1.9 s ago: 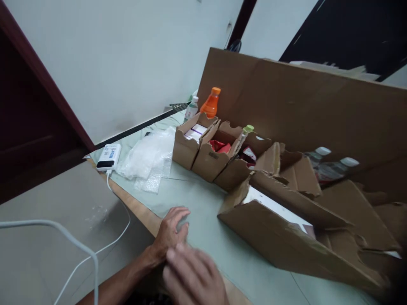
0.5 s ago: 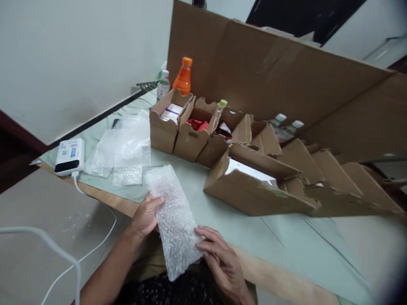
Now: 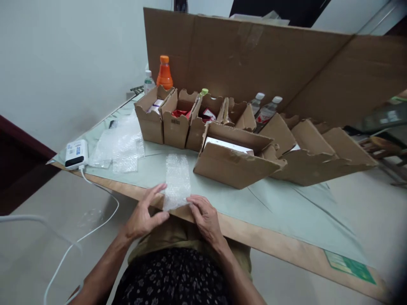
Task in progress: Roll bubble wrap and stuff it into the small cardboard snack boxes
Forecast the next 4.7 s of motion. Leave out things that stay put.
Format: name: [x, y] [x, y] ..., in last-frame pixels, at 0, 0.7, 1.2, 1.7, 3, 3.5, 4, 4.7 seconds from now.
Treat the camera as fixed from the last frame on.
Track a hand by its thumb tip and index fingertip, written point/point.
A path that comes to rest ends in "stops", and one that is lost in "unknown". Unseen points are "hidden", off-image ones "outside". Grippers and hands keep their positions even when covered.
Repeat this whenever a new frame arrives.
narrow bubble wrap strip: [177, 182] [177, 181] [178, 179] [179, 178] [188, 199] [237, 184] [196, 174] [144, 194]
left hand: [166, 207]/[161, 181] [167, 196]/[167, 182] [170, 196]/[173, 185] [171, 192]/[173, 180] [184, 192]/[182, 187] [191, 186]/[188, 181] [174, 179]/[177, 172] [131, 175]/[134, 174]
right hand: [191, 204]/[185, 202] [187, 209]/[180, 202] [188, 194]/[183, 189] [185, 192]/[179, 189] [197, 203]/[197, 188] [251, 184]/[248, 184] [199, 179]/[197, 176] [138, 142]/[137, 143]

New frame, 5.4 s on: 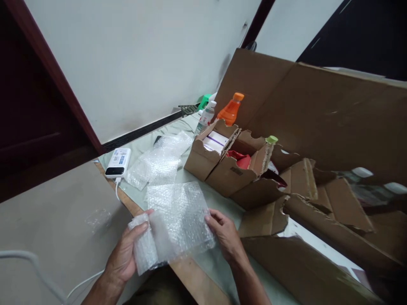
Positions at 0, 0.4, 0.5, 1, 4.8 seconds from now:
narrow bubble wrap strip: [146, 242] [157, 251] [159, 256] [157, 258] hidden
wide bubble wrap sheet: [180, 219] [194, 224] [201, 234] [201, 234] [158, 167]
left hand: [149, 222]/[150, 212] [160, 230]/[161, 220] [162, 234]/[163, 223] [162, 235]/[162, 223] [178, 195]/[174, 177]
right hand: [208, 214]/[205, 211] [200, 194]/[196, 185] [186, 186]/[181, 181] [182, 159]/[181, 157] unknown

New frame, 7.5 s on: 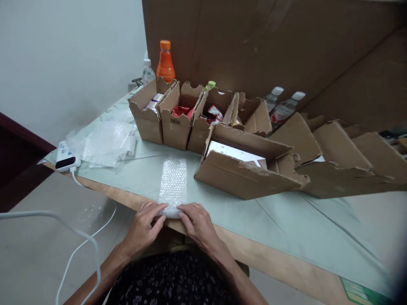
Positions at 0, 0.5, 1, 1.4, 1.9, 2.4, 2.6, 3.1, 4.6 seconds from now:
long bubble wrap strip: [173, 187] [172, 188] [174, 192] [172, 197] [166, 208] [175, 221] [183, 222] [338, 161] [281, 182]
left hand: [162, 214]/[169, 205] [163, 212]/[166, 199] [165, 206]/[167, 195] [163, 204]/[165, 194] [160, 220]/[164, 207] [171, 219]/[173, 209] [176, 218]/[172, 208] [187, 212]/[187, 203] [217, 184]/[209, 168]
right hand: [181, 212]/[176, 209] [181, 213]/[174, 207] [186, 216]/[178, 207] [184, 214]/[179, 202] [176, 217]/[169, 206] [187, 225]/[187, 212] [194, 231]/[192, 217] [359, 169]/[353, 154] [274, 204]/[276, 191]

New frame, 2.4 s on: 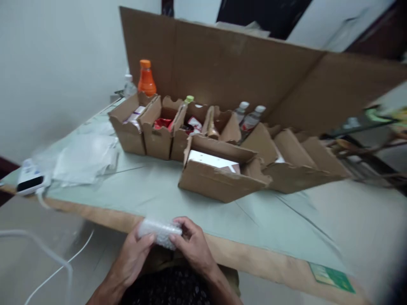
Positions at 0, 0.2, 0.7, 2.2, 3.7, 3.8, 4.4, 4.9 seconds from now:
long bubble wrap strip: [160, 232] [168, 232] [287, 163] [253, 183] hidden hidden hidden hidden
cardboard box with white carton: [221, 169] [221, 169] [221, 169] [224, 177] [266, 210] [266, 209] [259, 190] [263, 186]
left hand: [155, 231]/[157, 220] [161, 229]/[157, 219] [172, 221]/[172, 212] [199, 190]/[191, 175] [237, 243]/[233, 205] [237, 245]/[234, 206] [235, 214]/[234, 189] [230, 214]/[235, 194]
right hand: [172, 235]/[172, 221] [179, 240]/[177, 226] [299, 169]/[296, 157] [249, 204]/[250, 191] [267, 245]/[268, 234] [264, 242]/[266, 232] [260, 219]/[260, 213] [265, 223]/[264, 218]

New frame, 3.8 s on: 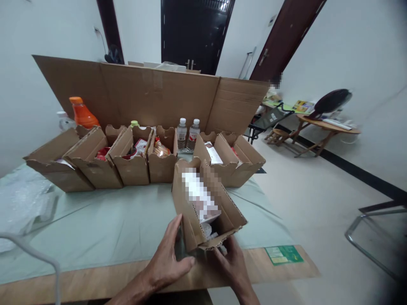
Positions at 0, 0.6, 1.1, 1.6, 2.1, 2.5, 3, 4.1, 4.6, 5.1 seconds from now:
cardboard box with white carton: [205, 208] [199, 192] [201, 188] [195, 178] [191, 161] [190, 162] [191, 160] [190, 149] stops
cardboard box with orange snack bag: [162, 156] [162, 156] [162, 156] [162, 156] [162, 156] [162, 156] [162, 156] [157, 193] [184, 220] [184, 192]
left hand: [188, 256]/[182, 215] [184, 223]/[180, 198] [181, 225]/[181, 202] [177, 204]/[176, 187] [177, 187]/[173, 174] [176, 182]/[177, 172] [177, 183]/[177, 172] [124, 224]/[124, 211] [146, 224]/[140, 200] [158, 211]/[150, 191]
right hand: [211, 242]/[214, 230] [206, 220]/[207, 213] [208, 222]/[209, 217] [202, 202]/[201, 198] [216, 194]/[215, 190] [222, 184]/[224, 180] [224, 182]/[224, 182] [169, 213]/[161, 221] [213, 269]/[219, 236] [201, 207]/[202, 198]

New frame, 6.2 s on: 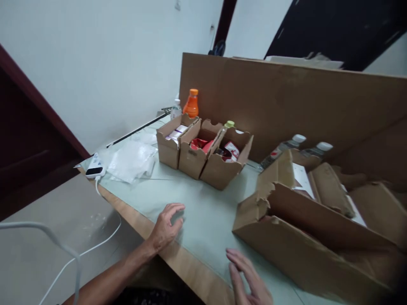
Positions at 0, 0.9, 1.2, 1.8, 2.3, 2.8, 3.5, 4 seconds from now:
wide bubble wrap sheet: [132, 160] [131, 159] [134, 159] [126, 157] [178, 185] [188, 202] [187, 230] [187, 222]
left hand: [180, 220]/[187, 210] [178, 221]/[184, 212] [177, 222]/[184, 212] [176, 215]/[178, 204] [127, 200]/[150, 197] [160, 211]/[160, 202] [166, 225]/[161, 205] [163, 223]/[162, 221]
right hand: [224, 260]/[217, 251] [140, 147]/[142, 141] [142, 149]/[145, 144] [133, 144]/[133, 144] [201, 187]/[205, 189] [225, 222]/[223, 225] outside/[209, 257] [214, 269]/[206, 262]

